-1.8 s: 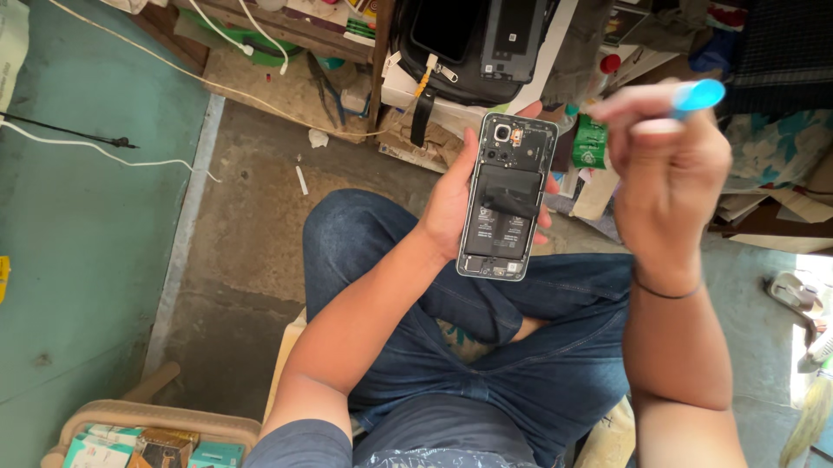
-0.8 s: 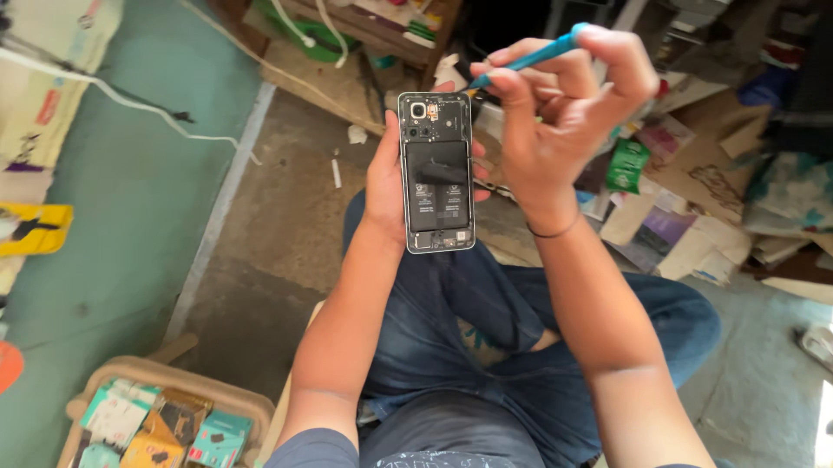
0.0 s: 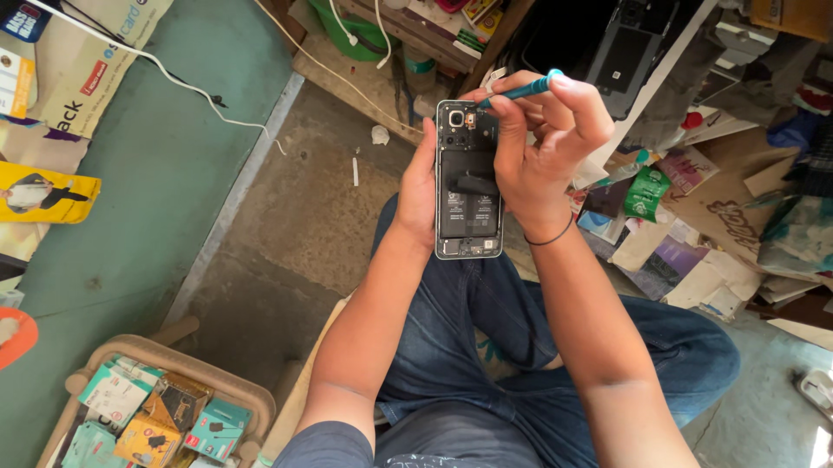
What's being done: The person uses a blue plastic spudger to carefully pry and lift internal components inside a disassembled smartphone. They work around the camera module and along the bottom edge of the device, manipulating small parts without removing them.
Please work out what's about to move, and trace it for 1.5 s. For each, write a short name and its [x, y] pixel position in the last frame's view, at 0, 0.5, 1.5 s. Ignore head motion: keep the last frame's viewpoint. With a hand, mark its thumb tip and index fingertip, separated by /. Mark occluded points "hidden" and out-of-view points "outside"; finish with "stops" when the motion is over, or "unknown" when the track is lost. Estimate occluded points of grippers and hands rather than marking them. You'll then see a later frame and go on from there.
opened smartphone with exposed battery: [469, 179] [558, 302] outside
blue screwdriver-like spudger: [518, 91] [636, 280] hidden
left hand: [422, 113]/[480, 91] [521, 251]/[574, 234] outside
right hand: [495, 96]/[557, 80] [607, 256]/[684, 279] outside

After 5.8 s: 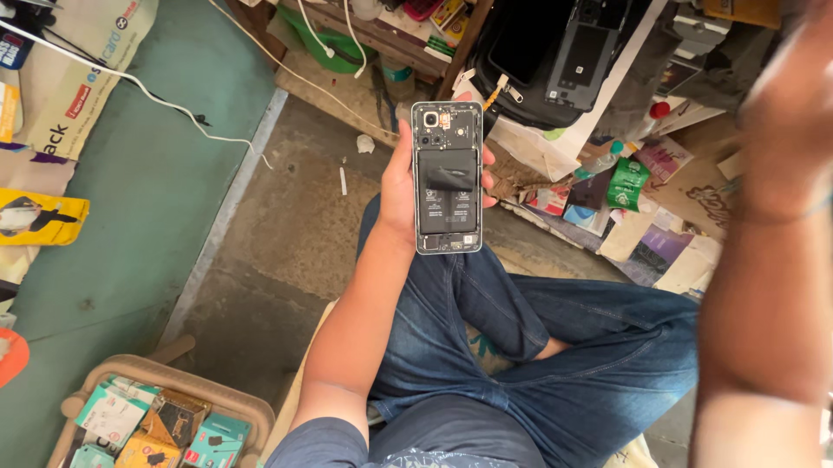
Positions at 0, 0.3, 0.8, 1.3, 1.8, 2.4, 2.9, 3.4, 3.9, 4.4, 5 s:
opened smartphone with exposed battery: [448, 177] [449, 182] [442, 177] [429, 160] [427, 154] [421, 143] [414, 137] [422, 150] [418, 148] [419, 148] [416, 140]
blue screwdriver-like spudger: hidden [616, 130] [518, 141] [508, 112] [487, 110] [502, 72] [518, 77] [492, 95] [487, 89] [482, 85] [453, 58]
left hand: [400, 121]/[474, 112] [401, 123]/[479, 119] [391, 116]/[467, 102] [378, 101]/[458, 109] [378, 95]/[457, 105] [371, 84]/[449, 92] [363, 77]/[443, 85] [372, 92]/[450, 97] [368, 89]/[446, 94] [369, 88]/[446, 93] [364, 81]/[441, 88]
right hand: outside [564, 128]/[639, 120] [492, 132]/[528, 110] [485, 100]/[519, 72] [493, 105]/[481, 62] [465, 74]/[486, 31] [493, 63]/[496, 46] [481, 99]/[521, 78] [477, 94]/[518, 69] [471, 88]/[512, 59] [452, 55]/[468, 38]

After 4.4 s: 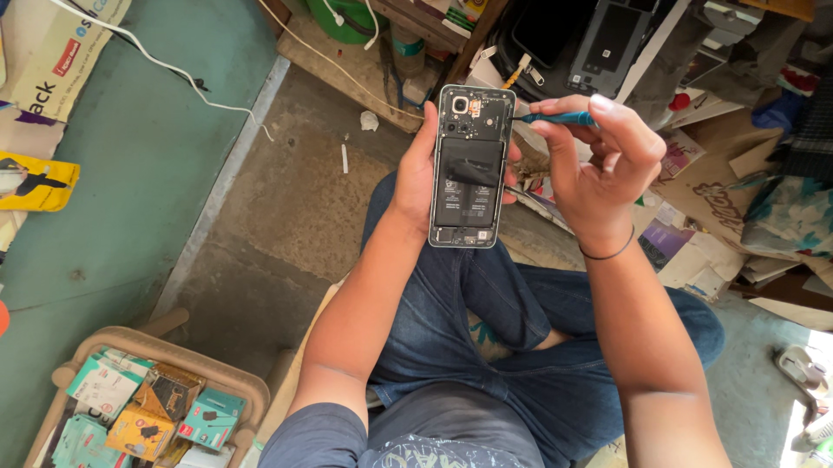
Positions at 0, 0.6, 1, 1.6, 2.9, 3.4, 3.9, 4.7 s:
blue screwdriver-like spudger: [560, 118] [538, 93] [543, 87] [546, 81] [596, 79] [633, 61] [576, 76] [542, 103]
left hand: [423, 102]/[505, 113] [420, 95]/[501, 108] [414, 91]/[494, 101] [417, 91]/[498, 100] [411, 95]/[502, 95] [413, 93]/[509, 91] [412, 89]/[495, 75] [419, 93]/[493, 73]
right hand: [543, 116]/[604, 100] [533, 87]/[562, 77] [525, 87]/[577, 80] [523, 80]/[579, 69] [561, 83]/[662, 72] [603, 62]/[714, 45] [537, 80]/[638, 79] [506, 93]/[584, 119]

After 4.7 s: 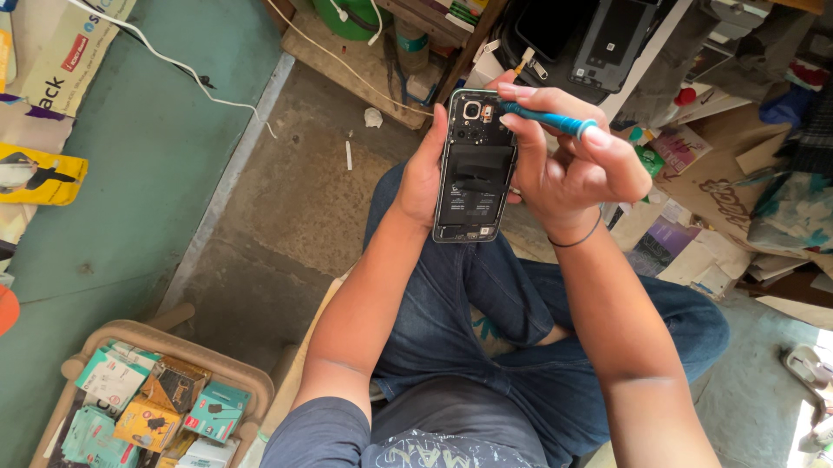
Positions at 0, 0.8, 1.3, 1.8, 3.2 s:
opened smartphone with exposed battery: [476, 166] [469, 161] [466, 154] [467, 149] [462, 147]
blue screwdriver-like spudger: [547, 118] [525, 93] [511, 90] [544, 83] [491, 69]
left hand: [429, 102]/[501, 84] [421, 98]/[492, 81] [424, 89]/[484, 69] [416, 82]/[485, 54] [424, 81]/[486, 66]
right hand: [513, 107]/[586, 135] [505, 105]/[573, 96] [496, 96]/[545, 104] [514, 87]/[599, 89] [474, 73]/[526, 72]

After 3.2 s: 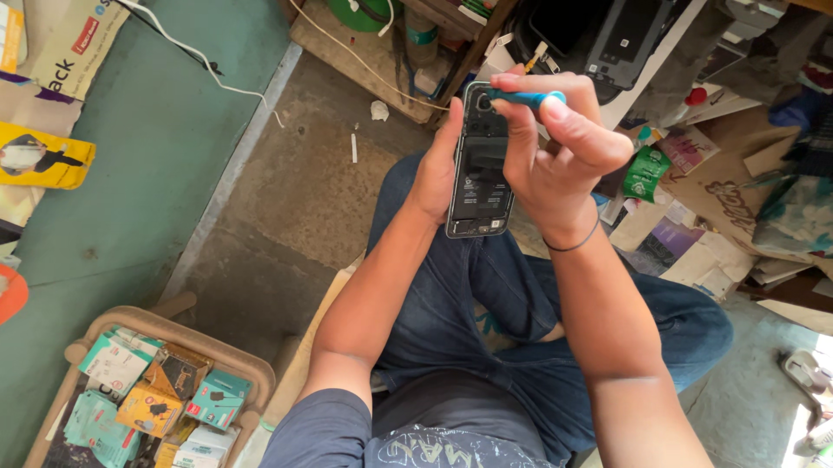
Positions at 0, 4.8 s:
opened smartphone with exposed battery: [483, 160] [489, 134]

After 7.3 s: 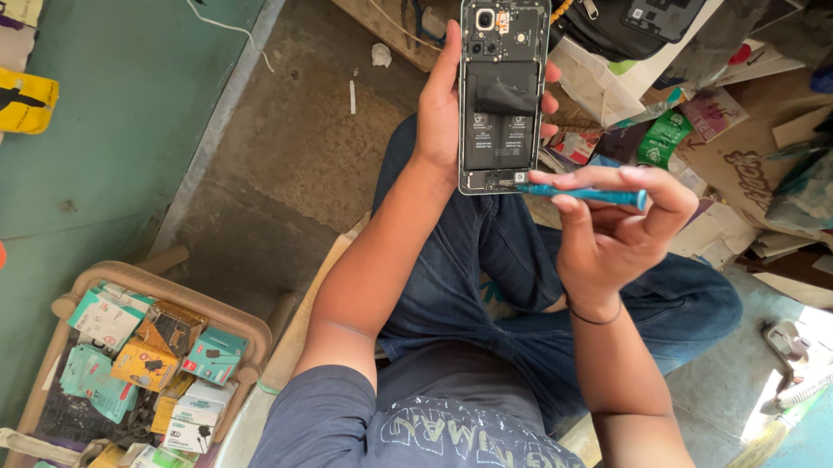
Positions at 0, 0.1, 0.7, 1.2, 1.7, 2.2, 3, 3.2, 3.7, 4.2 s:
blue screwdriver-like spudger: [578, 194] [575, 190] [576, 201] [574, 201] [576, 200] [575, 204] [544, 220] [553, 233] [540, 223] [537, 222]
left hand: [444, 28]/[538, 39] [445, 30]/[538, 41] [447, 35]/[539, 48] [449, 37]/[542, 49] [450, 39]/[542, 51] [450, 40]/[541, 49] [451, 37]/[542, 47] [451, 42]/[540, 52] [452, 46]/[539, 57] [449, 41]/[534, 44]
right hand: [567, 186]/[624, 180] [562, 185]/[627, 175] [562, 194]/[630, 182] [561, 194]/[624, 185] [563, 192]/[627, 187] [563, 195]/[627, 189] [525, 217]/[587, 231] [540, 227]/[579, 238] [535, 227]/[581, 239] [522, 215]/[571, 228]

